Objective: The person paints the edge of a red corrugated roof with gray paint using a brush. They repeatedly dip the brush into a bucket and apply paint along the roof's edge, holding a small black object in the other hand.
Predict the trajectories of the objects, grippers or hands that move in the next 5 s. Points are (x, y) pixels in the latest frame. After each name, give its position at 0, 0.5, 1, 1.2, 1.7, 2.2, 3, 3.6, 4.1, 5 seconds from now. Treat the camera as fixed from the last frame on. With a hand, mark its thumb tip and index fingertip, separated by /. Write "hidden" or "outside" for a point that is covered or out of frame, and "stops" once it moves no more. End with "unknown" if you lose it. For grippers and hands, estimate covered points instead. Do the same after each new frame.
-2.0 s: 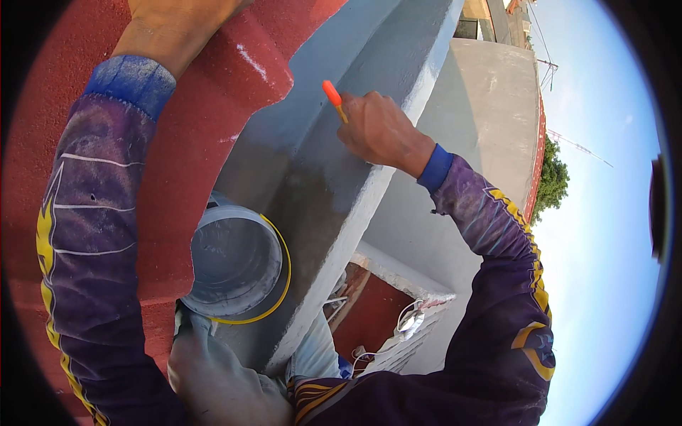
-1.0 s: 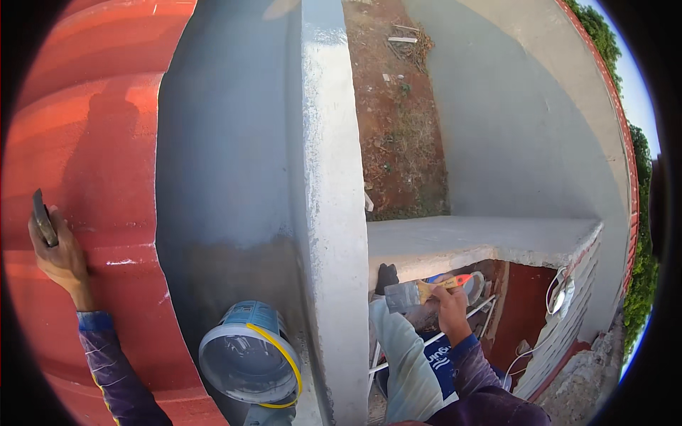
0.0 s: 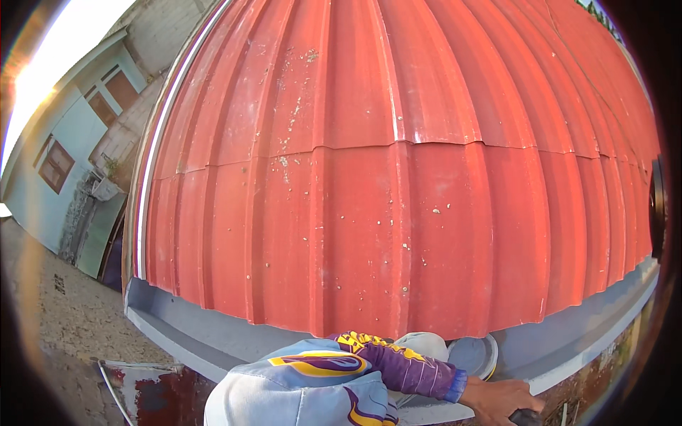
paintbrush with orange-tipped handle: hidden hidden (506, 403) (513, 417) (478, 357) (505, 393) (583, 368) (562, 382) (582, 362) (537, 377)
small black plastic object: (525, 417) (535, 422) outside hidden hidden outside outside outside (549, 425) (561, 411)
left hand: outside/(528, 419) outside outside unknown
right hand: (505, 380)/(506, 374) (421, 307)/(421, 300) (495, 390)/(495, 386) (518, 423)/(519, 420) (478, 359)/(480, 358) (514, 401)/(515, 397) (580, 371)/(584, 368) (562, 383)/(565, 380) (580, 365)/(582, 365) (541, 381)/(543, 376)

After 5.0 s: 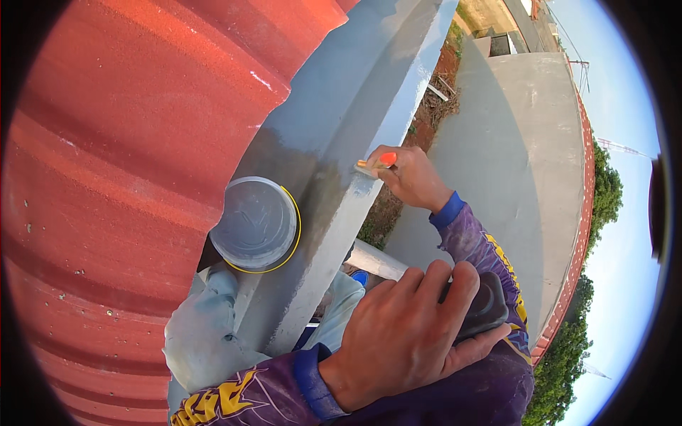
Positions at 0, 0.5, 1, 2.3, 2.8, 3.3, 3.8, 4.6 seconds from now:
paintbrush with orange-tipped handle: (372, 164) (450, 43) (402, 186) (418, 167) (427, 118) (421, 133) (446, 58) (439, 56)
small black plastic object: (482, 305) (458, 278) (466, 306) (424, 298) (422, 300) (415, 299) (412, 287) (412, 281)
left hand: (497, 330)/(466, 276) (481, 305)/(441, 251) (474, 329)/(445, 285) (438, 315)/(418, 282) (436, 315)/(417, 284) (431, 313)/(410, 283) (425, 301)/(406, 269) (426, 295)/(404, 261)
right hand: (386, 163)/(381, 155) (448, 45)/(452, 44) (410, 193)/(408, 186) (425, 177)/(426, 170) (422, 129)/(423, 121) (422, 138)/(422, 133) (447, 65)/(449, 63) (445, 63)/(441, 53)

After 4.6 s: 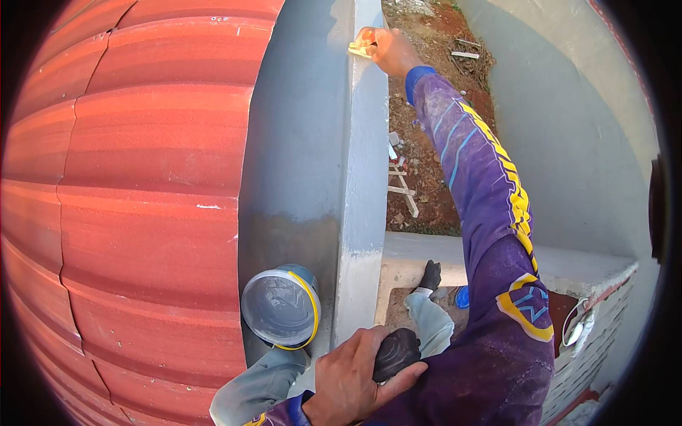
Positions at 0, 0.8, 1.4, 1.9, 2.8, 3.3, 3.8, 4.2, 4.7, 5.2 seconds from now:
paintbrush with orange-tipped handle: (361, 46) (404, 42) (424, 154) (418, 78) (422, 127) (421, 145) (413, 164) (425, 197) (403, 142) (376, 48)
small black plastic object: (396, 354) (394, 353) (392, 356) (396, 353) (399, 365) (406, 368) (407, 369) (408, 374) (405, 371) (392, 364)
left hand: (420, 366)/(384, 332) (420, 365)/(384, 335) (420, 369)/(387, 339) (420, 363)/(386, 336) (425, 377)/(395, 347) (435, 382)/(400, 350) (432, 385)/(404, 353) (433, 388)/(405, 357) (434, 385)/(399, 352) (422, 378)/(385, 344)
right hand: (372, 47)/(361, 41) (408, 49)/(410, 44) (431, 153)/(427, 145) (417, 76)/(420, 71) (431, 128)/(432, 123) (433, 143)/(434, 138) (421, 174)/(422, 168) (435, 200)/(437, 194) (412, 146)/(411, 138) (382, 53)/(378, 46)

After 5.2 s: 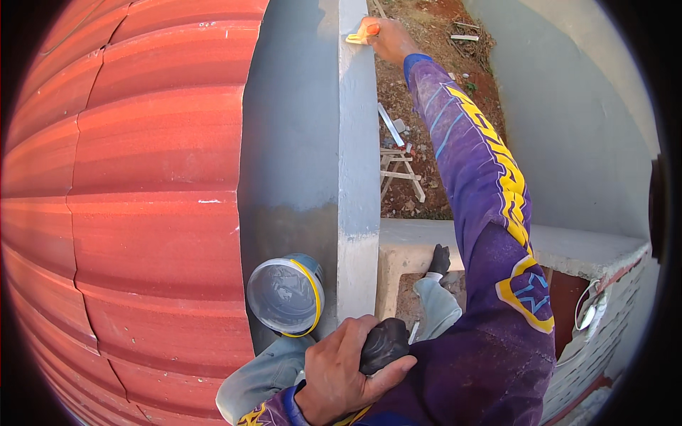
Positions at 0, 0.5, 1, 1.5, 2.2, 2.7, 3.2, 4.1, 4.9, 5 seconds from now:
paintbrush with orange-tipped handle: (359, 36) (370, 220) (338, 20) (351, 18) (362, 300) (475, 384) (434, 295) (433, 289) (451, 272) (452, 269)
small black plastic object: (384, 345) (390, 409) (223, 360) (232, 358) (202, 415) outside (176, 399) (212, 422) outside outside
left hand: (415, 360)/(376, 324) outside/(373, 382) (200, 378)/(251, 349) (194, 379)/(252, 356) (173, 422)/(215, 389) outside/(163, 413) (160, 391)/(167, 383) (215, 411)/(207, 404) outside outside
right hand: (366, 40)/(361, 34) (382, 220)/(378, 213) (339, 16)/(334, 10) (354, 17)/(353, 12) (377, 305)/(373, 298) (473, 388)/(479, 383) (431, 296)/(436, 291) (437, 291)/(439, 288) (452, 273)/(453, 269) (456, 269)/(457, 265)

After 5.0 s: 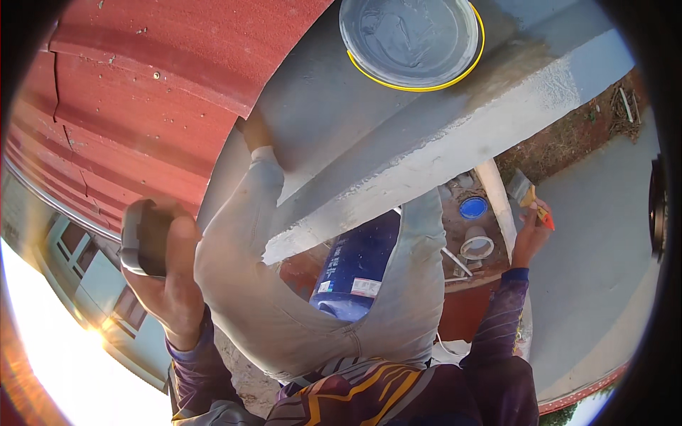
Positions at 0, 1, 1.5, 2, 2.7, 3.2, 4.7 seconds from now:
paintbrush with orange-tipped handle: (531, 198) (582, 216) (559, 205) (574, 211) (601, 205) (597, 208) (359, 133)
small black plastic object: (146, 239) (338, 75) (325, 70) (266, 149) (249, 159) (225, 210) hidden
paint bucket with yellow handle: (410, 35) (410, 29) (398, 41) (328, 123) (295, 132) stops
left hand: (186, 221)/(176, 205) (379, 62)/(360, 65) (365, 77)/(348, 66) (296, 155)/(288, 139) (271, 155)/(267, 152) (244, 206)/(238, 204) unknown
right hand: (534, 203)/(535, 200) (589, 231)/(589, 222) (567, 219)/(569, 211) (586, 232)/(586, 220) (616, 241)/(616, 225) (613, 241)/(614, 225) (385, 127)/(385, 116)

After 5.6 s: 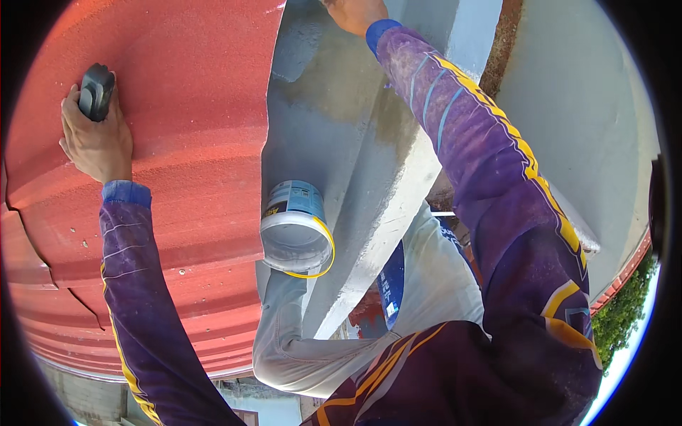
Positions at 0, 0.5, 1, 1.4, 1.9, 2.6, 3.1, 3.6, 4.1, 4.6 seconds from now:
paintbrush with orange-tipped handle: (342, 124) (342, 84) (331, 119) (334, 110) (388, 26) (270, 98) outside outside (255, 44) (252, 100)
small black plastic object: (96, 93) (109, 84) (112, 80) (112, 79) (115, 76) (96, 100) (91, 99) (88, 105) stops
right hand: (329, 1)/(330, 0) (337, 104)/(332, 91) (328, 146)/(323, 134) (336, 117)/(333, 114) (376, 30)/(377, 21) (279, 92)/(278, 84) (280, 4)/outside outside (247, 63)/(240, 66) (261, 86)/(263, 85)

